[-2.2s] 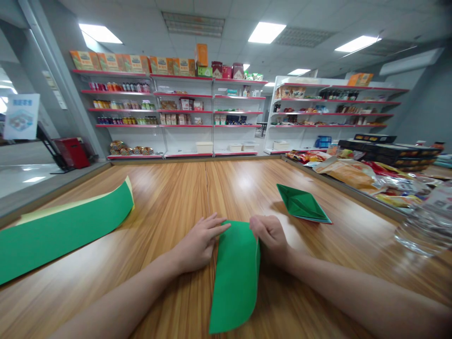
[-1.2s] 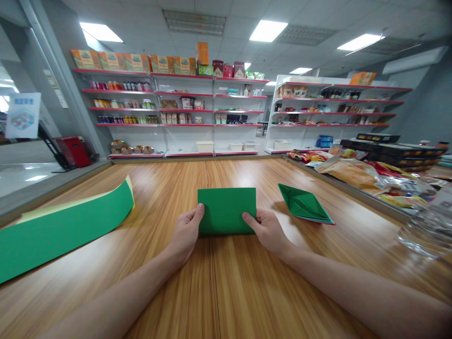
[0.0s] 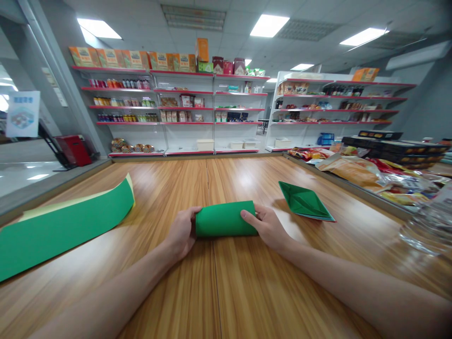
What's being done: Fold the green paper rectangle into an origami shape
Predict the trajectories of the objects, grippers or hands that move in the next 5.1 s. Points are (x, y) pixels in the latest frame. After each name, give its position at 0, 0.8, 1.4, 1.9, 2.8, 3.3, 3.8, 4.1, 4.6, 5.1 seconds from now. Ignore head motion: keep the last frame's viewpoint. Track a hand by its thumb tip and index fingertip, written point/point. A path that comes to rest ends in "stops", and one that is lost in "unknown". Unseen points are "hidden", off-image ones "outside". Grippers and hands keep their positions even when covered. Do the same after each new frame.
green paper rectangle: (225, 219) (228, 225) (229, 229) (228, 228) (222, 219) (221, 222) (225, 225) (233, 217) (224, 224) (219, 215)
left hand: (203, 206)/(206, 213) (227, 243)/(217, 227) (218, 218)/(224, 218) (220, 218)/(221, 216) (231, 212)/(223, 206) (229, 215)/(216, 201) (237, 219)/(231, 213) (221, 199)/(220, 191) (209, 190)/(210, 189) (194, 187)/(194, 186)
right hand: (244, 212)/(237, 214) (232, 242)/(230, 220) (234, 222)/(229, 220) (229, 242)/(225, 216) (228, 239)/(226, 216) (229, 249)/(228, 229) (230, 256)/(230, 237) (233, 239)/(234, 224) (257, 203)/(238, 200) (249, 206)/(248, 205)

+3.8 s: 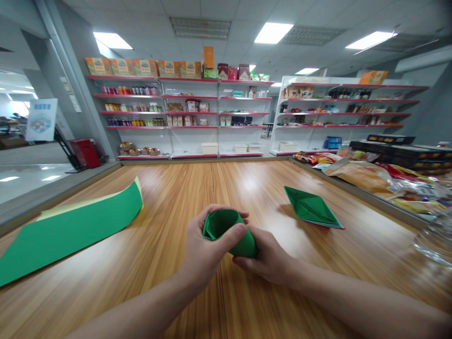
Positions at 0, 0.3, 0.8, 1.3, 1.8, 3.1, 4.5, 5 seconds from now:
green paper rectangle: (232, 230) (239, 222) (230, 229) (225, 220) (229, 226) (227, 232) (219, 255) (234, 267)
left hand: (244, 224)/(238, 218) (228, 204)/(227, 196) (216, 195)/(216, 194) (201, 192)/(201, 191) (202, 197)/(204, 199) (204, 213)/(203, 203) (214, 226)/(220, 226) (230, 226)/(236, 244)
right hand: (236, 261)/(236, 242) (239, 243)/(240, 228) (263, 209)/(243, 205) (255, 211)/(253, 210) (254, 211)/(249, 209) (263, 204)/(251, 209) (253, 239)/(242, 245) (243, 233)/(253, 241)

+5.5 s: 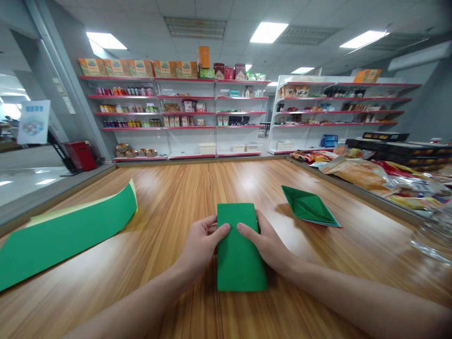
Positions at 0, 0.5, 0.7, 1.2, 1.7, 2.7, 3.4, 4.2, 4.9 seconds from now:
green paper rectangle: (239, 246) (246, 247) (247, 250) (244, 259) (241, 263) (242, 260) (246, 263) (247, 263) (242, 241)
left hand: (233, 224)/(234, 218) (229, 231)/(236, 226) (228, 227)/(232, 214) (228, 233)/(227, 221) (222, 243)/(224, 223) (219, 247)/(220, 244) (217, 246)/(220, 251) (217, 249)/(221, 255) (216, 249)/(225, 250)
right hand: (241, 223)/(242, 212) (247, 224)/(244, 213) (245, 226)/(243, 206) (240, 236)/(233, 217) (241, 270)/(221, 250) (240, 278)/(220, 242) (254, 276)/(223, 248) (250, 269)/(223, 252) (243, 243)/(225, 243)

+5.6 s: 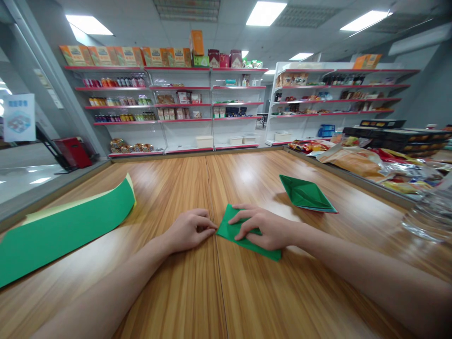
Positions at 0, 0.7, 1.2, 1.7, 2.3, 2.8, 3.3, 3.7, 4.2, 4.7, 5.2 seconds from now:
green paper rectangle: (249, 232) (249, 232) (239, 245) (244, 249) (247, 245) (248, 244) (251, 245) (246, 252) (254, 261) (247, 217) (247, 203)
left hand: (215, 231)/(219, 232) (220, 238)/(216, 241) (233, 216)/(235, 214) (233, 218)/(237, 226) (232, 214)/(235, 232) (235, 212)/(239, 219) (235, 214)/(238, 231) (237, 214)/(239, 233) (252, 227)/(252, 249) (232, 213)/(235, 217) (220, 195)/(217, 189)
right hand: (249, 236)/(237, 243) (236, 242)/(223, 224) (236, 213)/(234, 208) (241, 216)/(241, 215) (243, 220)/(255, 222) (246, 209)/(251, 217) (247, 209)/(255, 218) (244, 209)/(246, 191) (247, 206)/(244, 215) (260, 181)/(256, 186) (274, 170)/(271, 173)

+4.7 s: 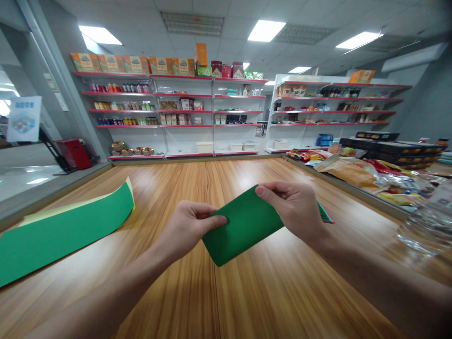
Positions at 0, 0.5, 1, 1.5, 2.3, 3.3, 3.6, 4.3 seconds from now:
green paper rectangle: (243, 224) (244, 211) (243, 211) (241, 209) (245, 208) (244, 209) (244, 209) (229, 265)
left hand: (229, 220)/(232, 224) (218, 202)/(215, 196) (217, 201)/(214, 196) (216, 199)/(213, 195) (218, 203)/(216, 193) (216, 203)/(214, 194) (215, 202)/(214, 195) (235, 232)/(214, 258)
right hand: (256, 189)/(252, 194) (269, 179)/(267, 182) (270, 180)/(266, 182) (269, 180)/(266, 181) (272, 178)/(271, 178) (274, 180)/(271, 181) (274, 180)/(272, 181) (242, 214)/(239, 222)

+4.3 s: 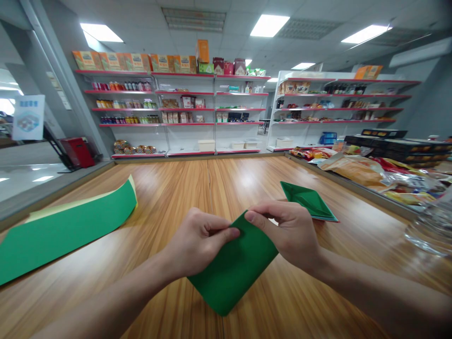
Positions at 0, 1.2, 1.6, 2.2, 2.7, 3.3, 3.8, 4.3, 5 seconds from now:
green paper rectangle: (233, 264) (237, 260) (235, 269) (241, 251) (243, 249) (242, 239) (238, 236) (231, 249) (225, 246)
left hand: (239, 230)/(217, 256) (239, 219)/(238, 232) (234, 220)/(235, 237) (228, 216)/(232, 223) (230, 218)/(232, 218) (222, 210)/(220, 207) (218, 210)/(217, 205) (216, 207)/(213, 206) (214, 205)/(212, 204)
right hand: (247, 213)/(243, 220) (248, 218)/(251, 231) (246, 225)/(252, 237) (248, 214)/(251, 218) (249, 214)/(253, 220) (254, 210)/(255, 214) (256, 209)/(254, 215) (253, 214)/(261, 207) (253, 215)/(266, 209)

